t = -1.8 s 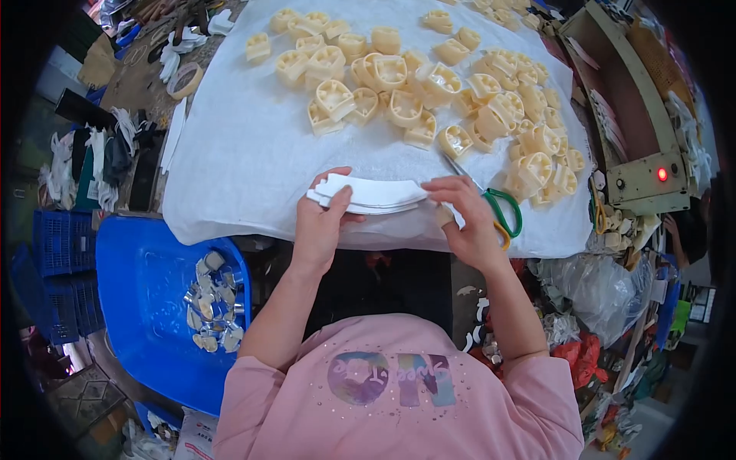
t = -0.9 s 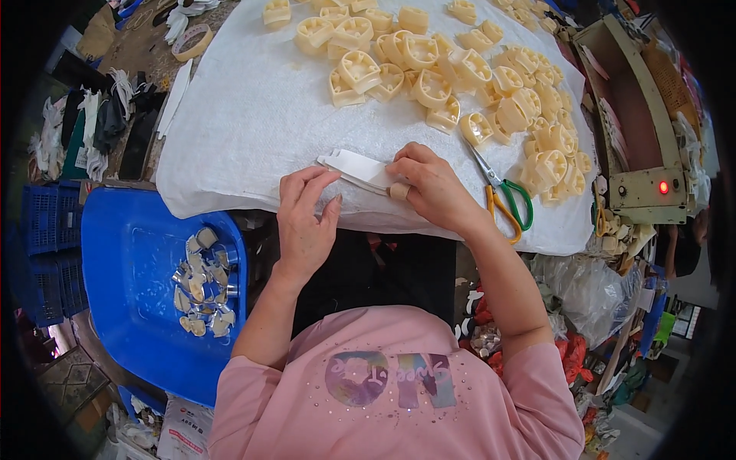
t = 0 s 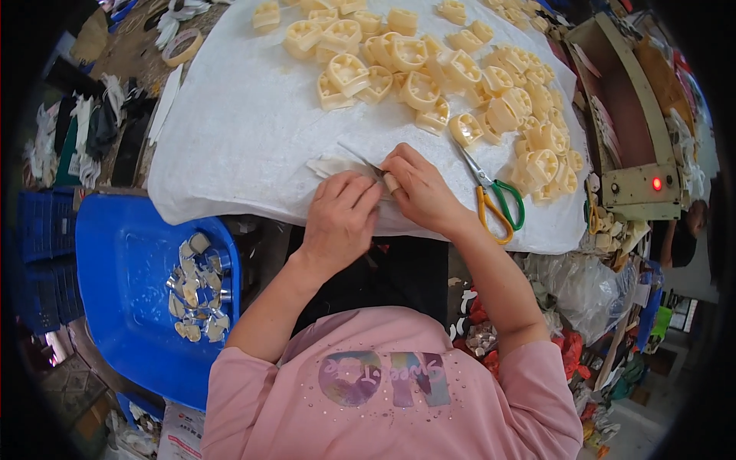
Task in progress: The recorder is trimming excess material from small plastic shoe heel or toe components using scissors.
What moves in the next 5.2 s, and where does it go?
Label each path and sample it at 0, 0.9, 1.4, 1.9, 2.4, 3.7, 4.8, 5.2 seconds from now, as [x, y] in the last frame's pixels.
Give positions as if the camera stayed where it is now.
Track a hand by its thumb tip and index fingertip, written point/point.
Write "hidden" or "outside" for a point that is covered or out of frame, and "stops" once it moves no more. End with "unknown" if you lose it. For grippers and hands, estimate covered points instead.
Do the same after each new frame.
white-backed silver strip: [361, 159] [374, 140] [366, 147] [421, 113] [438, 119] [405, 122] [396, 205] [404, 208]
cream plastic shoe heel: hidden [461, 66] [474, 77] [485, 105] [494, 134] [453, 210] [451, 238] [452, 236]
left hand: [371, 209]/[381, 194] [357, 132]/[383, 118] [348, 136]/[374, 123] [413, 106]/[425, 93] [438, 113]/[447, 103] [393, 114]/[412, 104] [402, 207]/[426, 190] [408, 208]/[429, 191]
right hand: [394, 184]/[386, 172] [465, 82]/[468, 54] [470, 91]/[483, 73] [446, 130]/[451, 118] [489, 143]/[494, 125] [450, 216]/[456, 186] [451, 237]/[476, 225] [452, 238]/[474, 223]

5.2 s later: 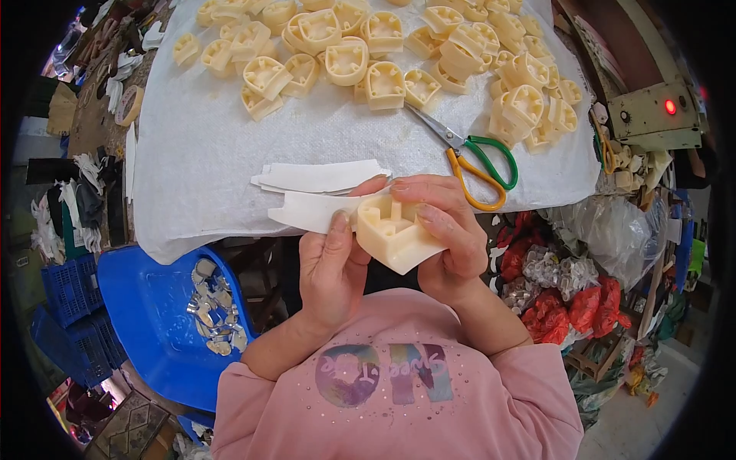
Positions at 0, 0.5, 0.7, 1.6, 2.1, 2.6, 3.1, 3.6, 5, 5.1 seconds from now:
white-backed silver strip: [333, 212] [343, 208] [345, 213] [370, 218] [381, 235] [388, 240] [414, 197] [420, 213] [381, 220] [380, 220]
cream plastic shoe heel: [397, 231] [392, 222] [379, 219] [383, 211] [395, 244] [391, 227] [380, 221] [404, 229] [390, 235] [388, 235]
left hand: [335, 211]/[370, 178] [321, 217]/[342, 183] [326, 221]/[340, 204] [352, 230]/[361, 209] [386, 235]/[379, 226] [399, 242]/[385, 235] [372, 239]/[368, 236] [392, 255]/[395, 254] [379, 261]/[383, 257] [380, 261]/[383, 256]
right hand: [409, 228]/[411, 215] [408, 225]/[415, 209] [407, 238]/[384, 224] [407, 233]/[387, 213] [415, 250]/[392, 231] [414, 240]/[390, 228] [434, 235]/[433, 208] [451, 225]/[426, 216] [419, 227]/[396, 226] [419, 228]/[395, 225]

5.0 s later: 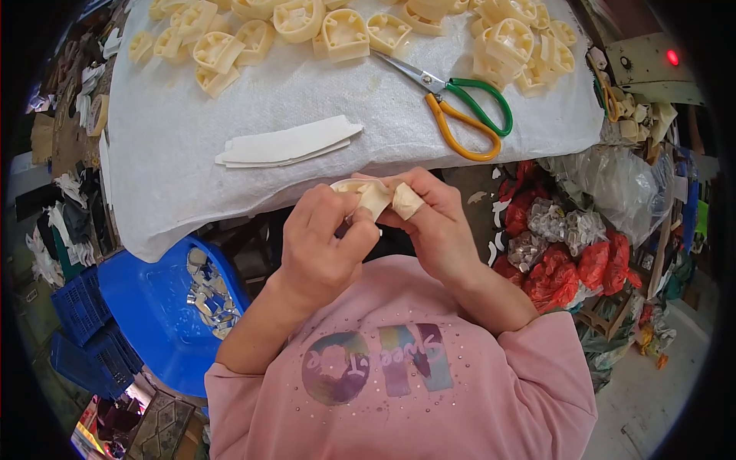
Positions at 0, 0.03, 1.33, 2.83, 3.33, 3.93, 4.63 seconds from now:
white-backed silver strip: [354, 182] [353, 182] [347, 191] [355, 181] [365, 189] [359, 174] [350, 156]
cream plastic shoe heel: [367, 198] [365, 198] [377, 199] [372, 209] [379, 221] [368, 206] [367, 188]
left hand: [359, 228]/[361, 223] [360, 228]/[360, 223] [378, 198]/[356, 178] [362, 204]/[368, 154] [321, 199]/[370, 144] [341, 176]/[346, 136] [327, 171]/[355, 144]
right hand: [399, 185]/[372, 186] [398, 186]/[371, 186] [388, 188]/[389, 169] [371, 239]/[406, 151] [376, 166]/[360, 171] [379, 201]/[358, 155] [392, 187]/[368, 146]

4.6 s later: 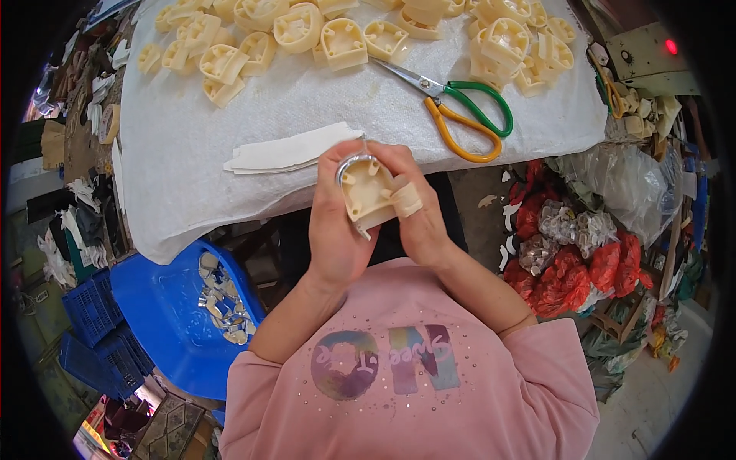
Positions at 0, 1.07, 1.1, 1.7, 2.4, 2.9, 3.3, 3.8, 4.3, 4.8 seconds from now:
white-backed silver strip: [351, 161] [373, 179] [372, 179] [370, 162] [377, 149] [380, 176] [370, 184] [403, 212] [404, 223] [397, 225]
cream plastic shoe heel: [368, 191] [383, 204] [383, 204] [382, 188] [368, 183] [402, 182] [391, 197] [385, 201] [382, 207] [379, 208]
left hand: [328, 175]/[357, 149] [374, 224]/[364, 173] [376, 225]/[365, 175] [397, 201]/[363, 166] [395, 203]/[353, 152] [373, 213]/[357, 179] [367, 208]/[363, 207] [363, 210]/[369, 213] [367, 218]/[368, 218] [362, 219]/[365, 218]
right hand: [392, 190]/[368, 151] [397, 174]/[394, 174] [396, 176]/[394, 174] [403, 154]/[386, 146] [392, 179]/[387, 131] [414, 150]/[392, 142] [398, 162]/[378, 169] [384, 169]/[359, 172] [412, 228]/[399, 202] [405, 229]/[397, 209]

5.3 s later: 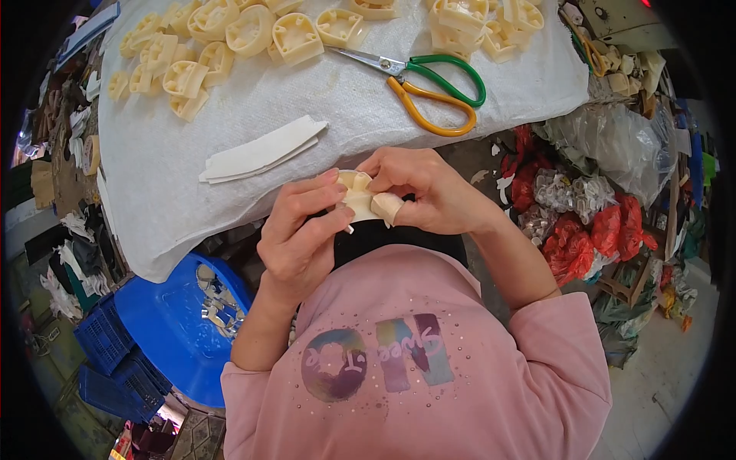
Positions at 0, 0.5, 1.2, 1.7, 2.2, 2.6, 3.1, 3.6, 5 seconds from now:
white-backed silver strip: [352, 171] [344, 170] [216, 231] hidden hidden hidden hidden hidden hidden
cream plastic shoe heel: [358, 195] [352, 197] [218, 246] hidden hidden hidden hidden hidden hidden
white-backed silver strip: hidden hidden [256, 151] [256, 151] [231, 161] [229, 158] [323, 47] [237, 139] [234, 202]
cream plastic shoe heel: [297, 38] [297, 38] [297, 38] [297, 38] [297, 38] [297, 38] [297, 38] [298, 38] [302, 201]
left hand: [342, 211]/[347, 213] [330, 209]/[332, 209] [213, 257]/[203, 252] [201, 303]/[191, 295] [238, 209]/[232, 189] [273, 186]/[271, 170] [268, 168]/[258, 136] [219, 150]/[241, 114] [246, 198]/[284, 152]
right hand: [375, 208]/[375, 198] [368, 192]/[345, 164] [334, 163]/[321, 138] [275, 171]/[257, 156] [274, 154]/[272, 145] [281, 151]/[268, 145] [371, 74]/[369, 63] [341, 50]/[295, 26] [342, 180]/[312, 172]

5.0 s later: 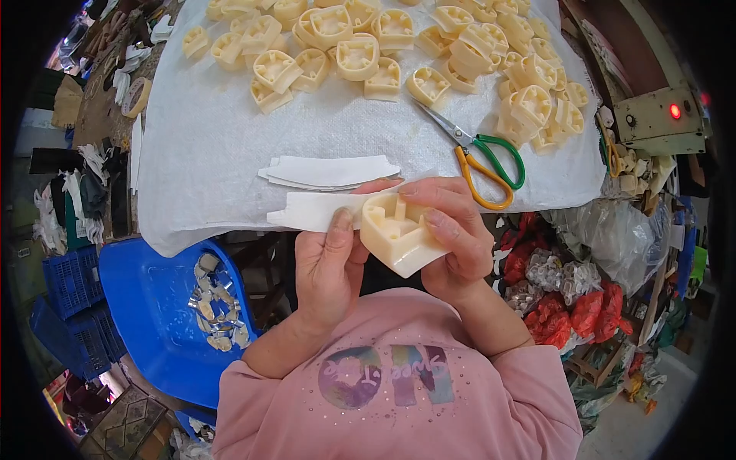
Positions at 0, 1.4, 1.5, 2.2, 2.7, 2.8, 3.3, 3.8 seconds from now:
white-backed silver strip: [333, 212] [374, 215] [371, 214] [380, 227] [393, 220] [393, 221] [394, 222] [398, 231]
cream plastic shoe heel: [400, 232] [391, 211] [389, 209] [391, 227] [403, 221] [403, 223] [405, 236] [407, 241]
left hand: [335, 211]/[372, 182] [375, 234]/[366, 201] [371, 235]/[361, 198] [382, 221]/[405, 210] [381, 247]/[368, 205] [388, 249]/[381, 225] [392, 233]/[388, 221] [412, 241]/[392, 237]
right hand: [418, 223]/[424, 213] [403, 234]/[392, 218] [404, 231]/[391, 217] [408, 247]/[392, 231] [414, 236]/[407, 219] [411, 239]/[404, 221] [423, 246]/[402, 224] [421, 253]/[399, 236]

